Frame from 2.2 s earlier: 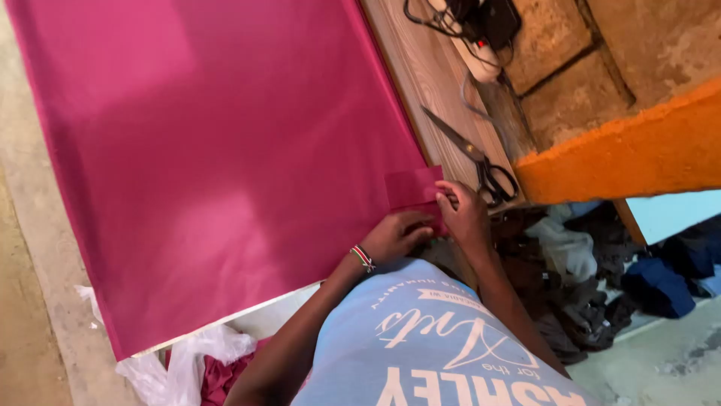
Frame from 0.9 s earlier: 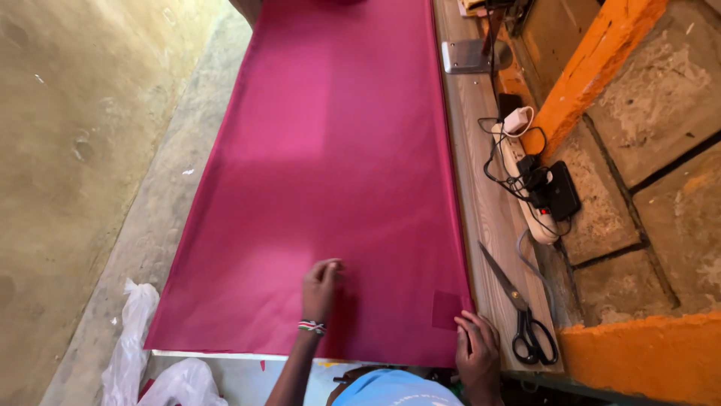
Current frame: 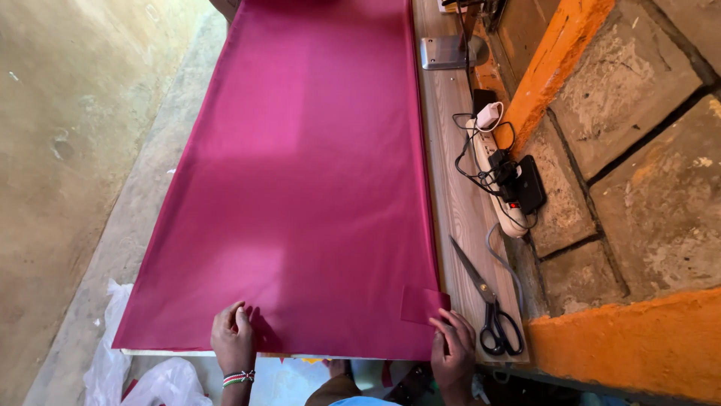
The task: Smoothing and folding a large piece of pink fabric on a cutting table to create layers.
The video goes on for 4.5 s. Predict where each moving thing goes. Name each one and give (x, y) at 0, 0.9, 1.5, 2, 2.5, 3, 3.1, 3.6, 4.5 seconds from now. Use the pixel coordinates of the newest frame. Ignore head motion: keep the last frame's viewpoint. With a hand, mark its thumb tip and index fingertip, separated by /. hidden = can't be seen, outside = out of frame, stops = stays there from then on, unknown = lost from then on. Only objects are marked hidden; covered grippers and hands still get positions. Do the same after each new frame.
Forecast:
left hand: (239, 312)/(243, 304) (172, 295)/(142, 289) (168, 294)/(140, 289) (168, 295)/(139, 288) (169, 293)/(139, 287) (171, 294)/(143, 288) (171, 293)/(142, 288) (174, 310)/(160, 294) outside
right hand: (443, 332)/(431, 320) (423, 318)/(413, 308) (423, 319)/(418, 306) (424, 319)/(416, 305) (390, 306)/(382, 294) (327, 275)/(317, 267) (325, 281)/(315, 273) (254, 322)/(256, 311) (100, 268)/(113, 249)

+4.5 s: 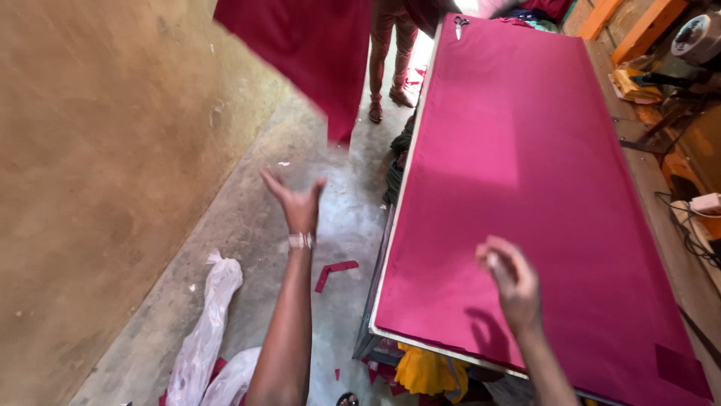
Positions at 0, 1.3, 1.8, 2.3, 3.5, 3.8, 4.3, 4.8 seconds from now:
large pink fabric sheet: (310, 47) (363, 242) (375, 240) (343, 198) (388, 250) (395, 232) (378, 210) (355, 192)
left hand: (323, 179)/(261, 171) (103, 312)/(99, 310) outside outside (336, 365)/(341, 338) (336, 401)/(361, 349) (331, 307)/(325, 305) (314, 286)/(304, 288)
right hand: (493, 257)/(489, 243) (465, 337)/(474, 315) (318, 372)/(316, 331) (350, 324)/(339, 315) (454, 388)/(441, 373) (395, 388)/(391, 372) (367, 336)/(388, 341) (339, 333)/(342, 337)

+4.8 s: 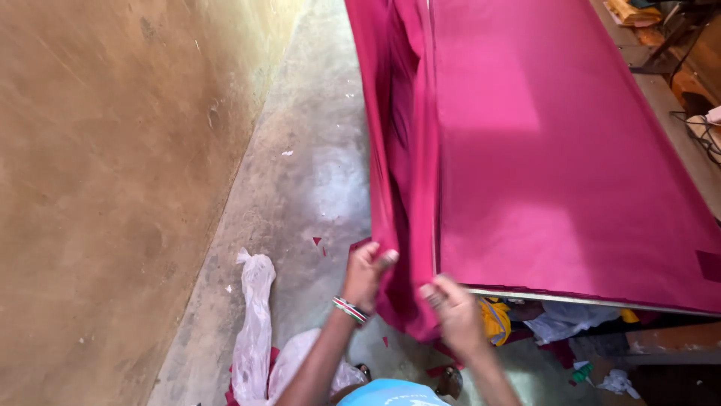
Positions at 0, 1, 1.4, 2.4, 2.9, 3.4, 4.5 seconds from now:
large pink fabric sheet: (406, 158) (396, 162) (401, 162) (413, 164) (410, 178) (404, 183) (233, 163)
left hand: (393, 251)/(384, 255) (388, 272)/(393, 277) (364, 252)/(367, 248) (405, 245)/(400, 242) (392, 248)/(395, 244) (386, 252)/(393, 251) unknown
right hand: (428, 288)/(429, 292) (399, 294)/(407, 297) (414, 281)/(411, 282) (410, 255)/(411, 253) (401, 258)/(399, 257) (394, 265)/(394, 268) (384, 247)/(363, 265)

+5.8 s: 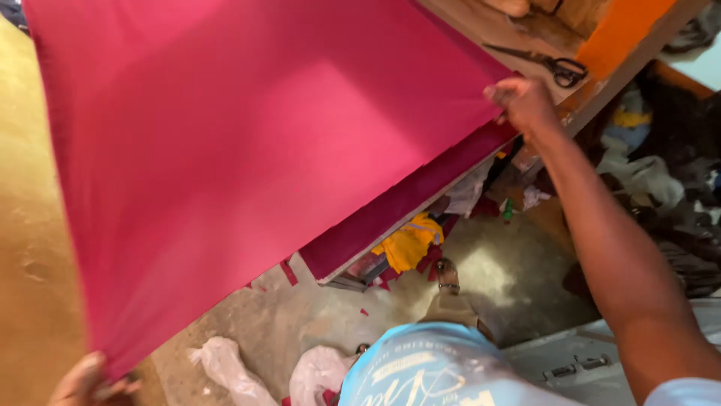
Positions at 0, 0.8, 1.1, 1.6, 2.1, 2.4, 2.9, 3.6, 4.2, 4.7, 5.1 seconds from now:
large pink fabric sheet: (248, 124) (355, 72) (360, 82) (369, 92) (366, 97) (368, 105) (364, 86) (352, 64) (359, 63) (350, 48) (350, 48)
left hand: (129, 358)/(122, 350) (302, 266)/(299, 271) (301, 265)/(301, 272) (304, 268)/(299, 277) (307, 277)/(309, 284) (305, 281)/(301, 285) (325, 232)/(303, 226) (314, 248)/(291, 244) (315, 256)/(300, 253) stops
right hand: (484, 88)/(486, 84) (534, 82)/(536, 84) (536, 86)/(540, 88) (543, 94)/(548, 93) (545, 101)/(551, 99) (546, 101)/(551, 101) (543, 103)/(549, 104) (547, 98)/(549, 96) (489, 109)/(487, 98) stops

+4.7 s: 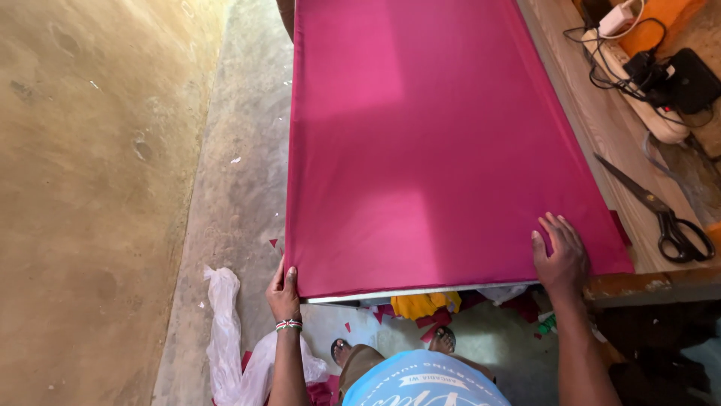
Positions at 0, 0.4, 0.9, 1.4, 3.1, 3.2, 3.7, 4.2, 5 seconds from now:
left hand: (295, 269)/(284, 258) (292, 270)/(283, 258) (291, 271)/(284, 260) (292, 270)/(283, 259) (312, 261)/(306, 251) (301, 264)/(295, 255) (295, 271)/(287, 259) stops
right hand: (534, 235)/(540, 223) (535, 236)/(541, 222) (535, 234)/(539, 222) (535, 236)/(539, 221) (537, 233)/(539, 219) (541, 234)/(544, 221) (540, 236)/(544, 221) (540, 237)/(545, 222) (376, 286)/(373, 271)

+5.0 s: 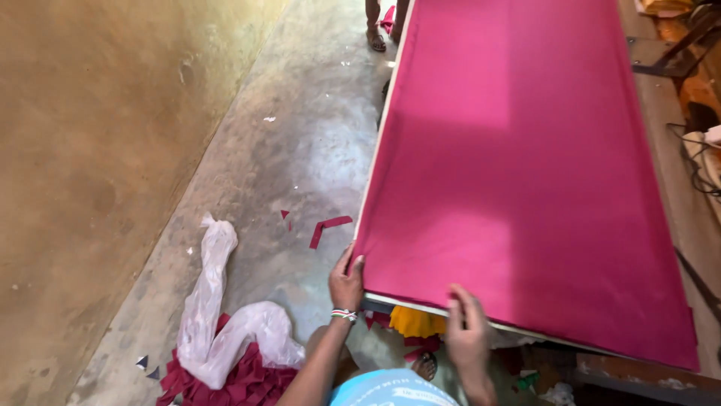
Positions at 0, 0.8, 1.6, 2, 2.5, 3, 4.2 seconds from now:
large pink fabric sheet: hidden hidden hidden hidden (279, 112) (273, 158) (287, 159)
left hand: (361, 253)/(354, 240) (331, 263)/(345, 246) (274, 318)/(279, 320) (189, 125)/(203, 127) (234, 155)/(181, 118) (221, 253)/(202, 226) (244, 257)/(254, 251)
right hand: (456, 300)/(455, 285) (315, 304)/(316, 288) (301, 318)/(302, 309) (345, 146)/(345, 137) (311, 165)/(306, 164) (308, 211)/(316, 198) (288, 309)/(304, 280)

